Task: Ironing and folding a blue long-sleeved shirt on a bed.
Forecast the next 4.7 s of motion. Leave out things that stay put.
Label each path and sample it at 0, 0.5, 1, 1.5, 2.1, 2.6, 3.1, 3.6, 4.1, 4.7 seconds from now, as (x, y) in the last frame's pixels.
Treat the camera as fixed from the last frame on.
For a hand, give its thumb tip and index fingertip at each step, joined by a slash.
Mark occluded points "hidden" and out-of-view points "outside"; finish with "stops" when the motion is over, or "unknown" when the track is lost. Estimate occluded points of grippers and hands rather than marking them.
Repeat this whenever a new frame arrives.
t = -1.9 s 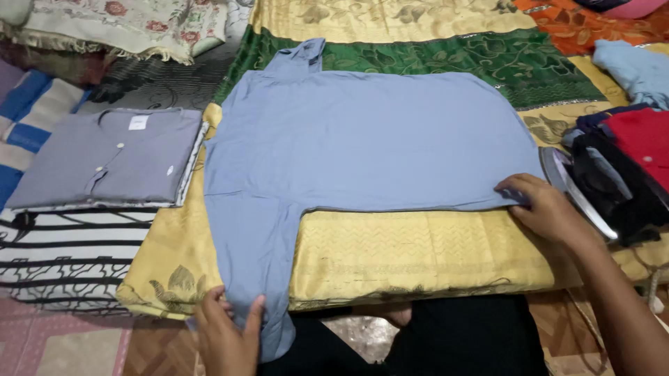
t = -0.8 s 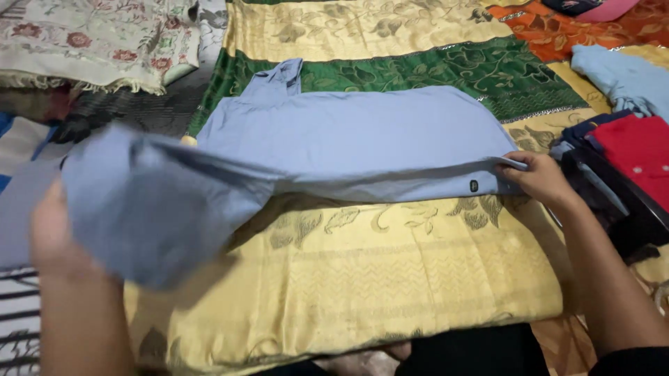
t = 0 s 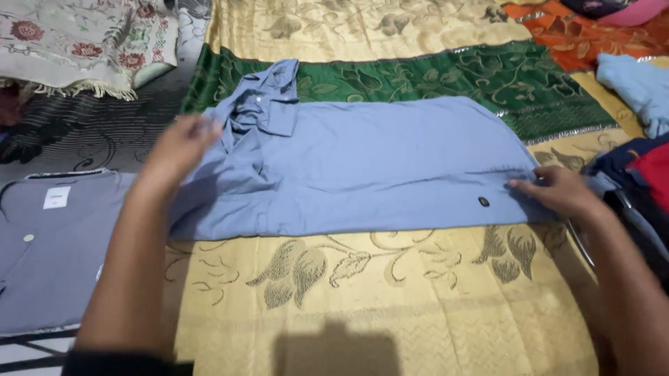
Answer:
blue long-sleeved shirt: (355, 167) (340, 177) (341, 200) (351, 184) (343, 173) (343, 177) (335, 196) stops
left hand: (215, 130)/(205, 121) (175, 210)/(170, 210) (185, 217)/(155, 218) (239, 186)/(206, 180) (200, 141)/(190, 142) (208, 171)/(177, 170) (208, 211)/(166, 187) (337, 227)/(325, 197) (324, 228)/(293, 196) (184, 225)/(169, 213)
right hand: (514, 187)/(538, 174) (515, 176)/(528, 183) (512, 194)/(527, 178) (462, 198)/(464, 184) (463, 185)/(468, 176) (458, 188)/(463, 170) (428, 232)/(435, 183) (370, 232)/(371, 192) (463, 210)/(487, 172) (459, 210)/(478, 176)

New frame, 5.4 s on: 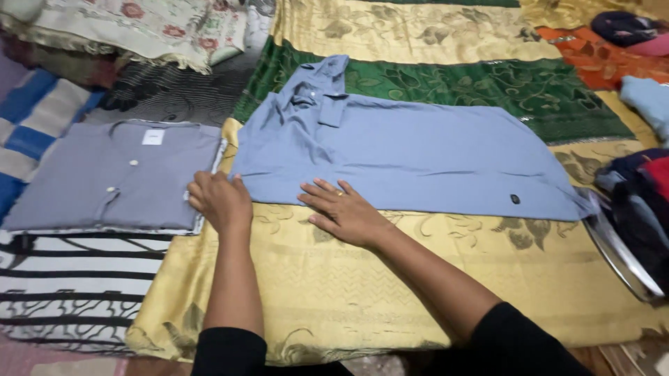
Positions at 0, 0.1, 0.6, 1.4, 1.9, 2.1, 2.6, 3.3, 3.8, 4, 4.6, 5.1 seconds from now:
black clothes iron: (632, 242) (632, 242) (632, 242) outside (555, 196) (542, 178) (555, 187) (576, 206) (546, 192) (537, 188) (503, 179) (461, 174)
left hand: (238, 178)/(226, 180) (237, 174)/(222, 172) (307, 187)/(278, 166) (364, 185)/(349, 161) (365, 186)/(350, 161) (365, 186)/(350, 162) (365, 185)/(350, 161) (364, 187)/(348, 163) (364, 186)/(347, 162) stops
right hand: (311, 220)/(302, 196) (314, 219)/(305, 192) (570, 169)/(590, 146) outside (545, 160)/(563, 156) (537, 146)/(551, 142) (558, 148)/(569, 148) (565, 175)/(574, 160) (538, 170)/(540, 151) (528, 166)/(528, 147) (494, 161)/(490, 141) (448, 157)/(446, 141)

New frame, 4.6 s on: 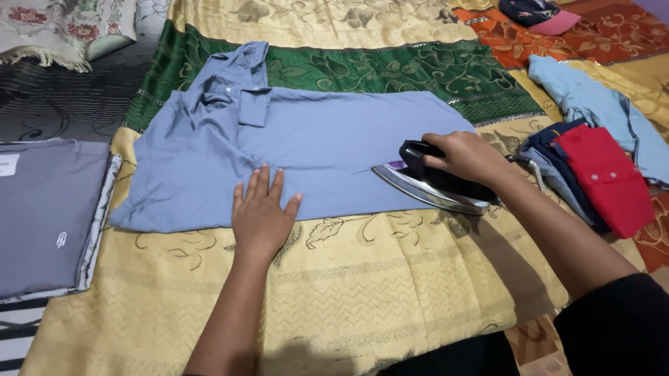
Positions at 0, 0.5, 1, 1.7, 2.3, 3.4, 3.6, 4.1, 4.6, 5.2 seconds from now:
black clothes iron: (436, 180) (395, 177) (352, 177) (341, 175) (441, 173) (463, 178) (445, 178) (391, 178) (352, 180) (326, 179)
left hand: (298, 195)/(278, 169) (296, 196)/(275, 170) (297, 197)/(267, 167) (298, 199)/(266, 166) (300, 199)/(267, 166) (298, 201)/(265, 168) (297, 202)/(264, 168) (296, 203)/(262, 168) (295, 204)/(260, 168) (275, 201)/(259, 166)
right hand: (427, 161)/(422, 141) (384, 160)/(381, 143) (343, 160)/(339, 142) (327, 158)/(332, 147) (426, 154)/(429, 136) (452, 162)/(447, 143) (433, 162)/(427, 143) (380, 162)/(378, 146) (341, 162)/(342, 147) (312, 160)/(317, 150)

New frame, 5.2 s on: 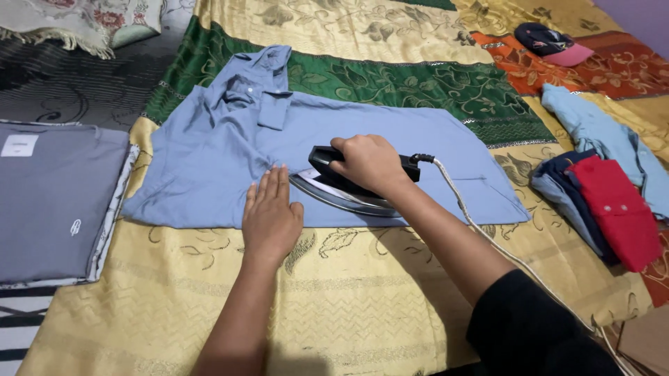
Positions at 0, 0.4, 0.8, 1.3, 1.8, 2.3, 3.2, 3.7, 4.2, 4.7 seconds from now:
black clothes iron: (350, 184) (369, 183) (420, 189) (484, 196) (490, 203) (444, 202) (335, 213) (367, 211) (452, 207) (480, 209)
left hand: (293, 201)/(280, 165) (294, 200)/(282, 166) (296, 201)/(283, 167) (296, 201)/(283, 166) (294, 201)/(280, 165) (293, 202)/(278, 165) (231, 185)/(207, 166) (230, 187)/(205, 167) (226, 187)/(201, 166) (224, 188)/(199, 167)
right hand: (334, 164)/(340, 154) (354, 164)/(360, 153) (406, 166)/(412, 154) (477, 175)/(481, 157) (487, 186)/(484, 167) (434, 188)/(428, 167) (320, 202)/(317, 186) (353, 200)/(353, 182) (443, 190)/(441, 171) (475, 190)/(475, 171)

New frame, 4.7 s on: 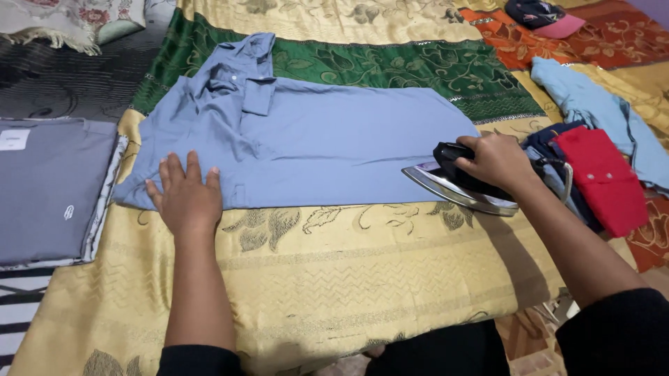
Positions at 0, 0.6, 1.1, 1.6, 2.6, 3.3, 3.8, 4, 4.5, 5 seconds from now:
black clothes iron: (465, 181) (401, 175) (334, 173) (320, 172) (471, 175) (466, 183) (397, 179) (367, 178) (317, 174) (345, 177)
right hand: (459, 162)/(459, 144) (390, 156)/(389, 139) (317, 155)/(320, 141) (304, 156)/(309, 144) (464, 154)/(469, 136) (461, 167)/(457, 147) (384, 163)/(383, 145) (354, 161)/(354, 147) (299, 156)/(304, 145) (328, 160)/(334, 148)

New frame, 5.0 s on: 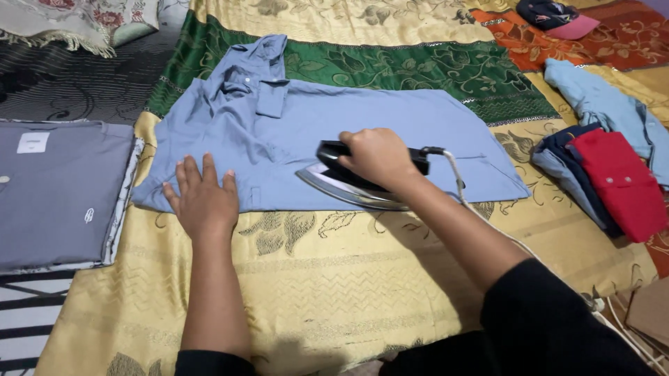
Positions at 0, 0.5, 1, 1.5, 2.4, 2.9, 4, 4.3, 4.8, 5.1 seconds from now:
blue long-sleeved shirt: (328, 146) (328, 146) (328, 146) (328, 146) (328, 146) (328, 146) (328, 146) (328, 146) (328, 146) (315, 143)
black clothes iron: (359, 176) (441, 187) (479, 194) (441, 194) (330, 200) (372, 195) (470, 188) (424, 184) (348, 182) (308, 187)
left hand: (229, 173)/(204, 154) (227, 173)/(202, 155) (227, 173)/(201, 155) (227, 173)/(201, 155) (228, 174)/(202, 156) (229, 174)/(203, 156) (231, 175)/(205, 156) (234, 175)/(207, 156) (215, 172)/(193, 155) (178, 190)/(155, 180)
right hand: (342, 160)/(348, 148) (432, 170)/(432, 153) (473, 177)/(470, 157) (433, 180)/(426, 158) (317, 186)/(317, 172) (358, 183)/(359, 168) (466, 170)/(464, 151) (416, 165)/(414, 144) (335, 164)/(331, 144) (295, 170)/(290, 151)

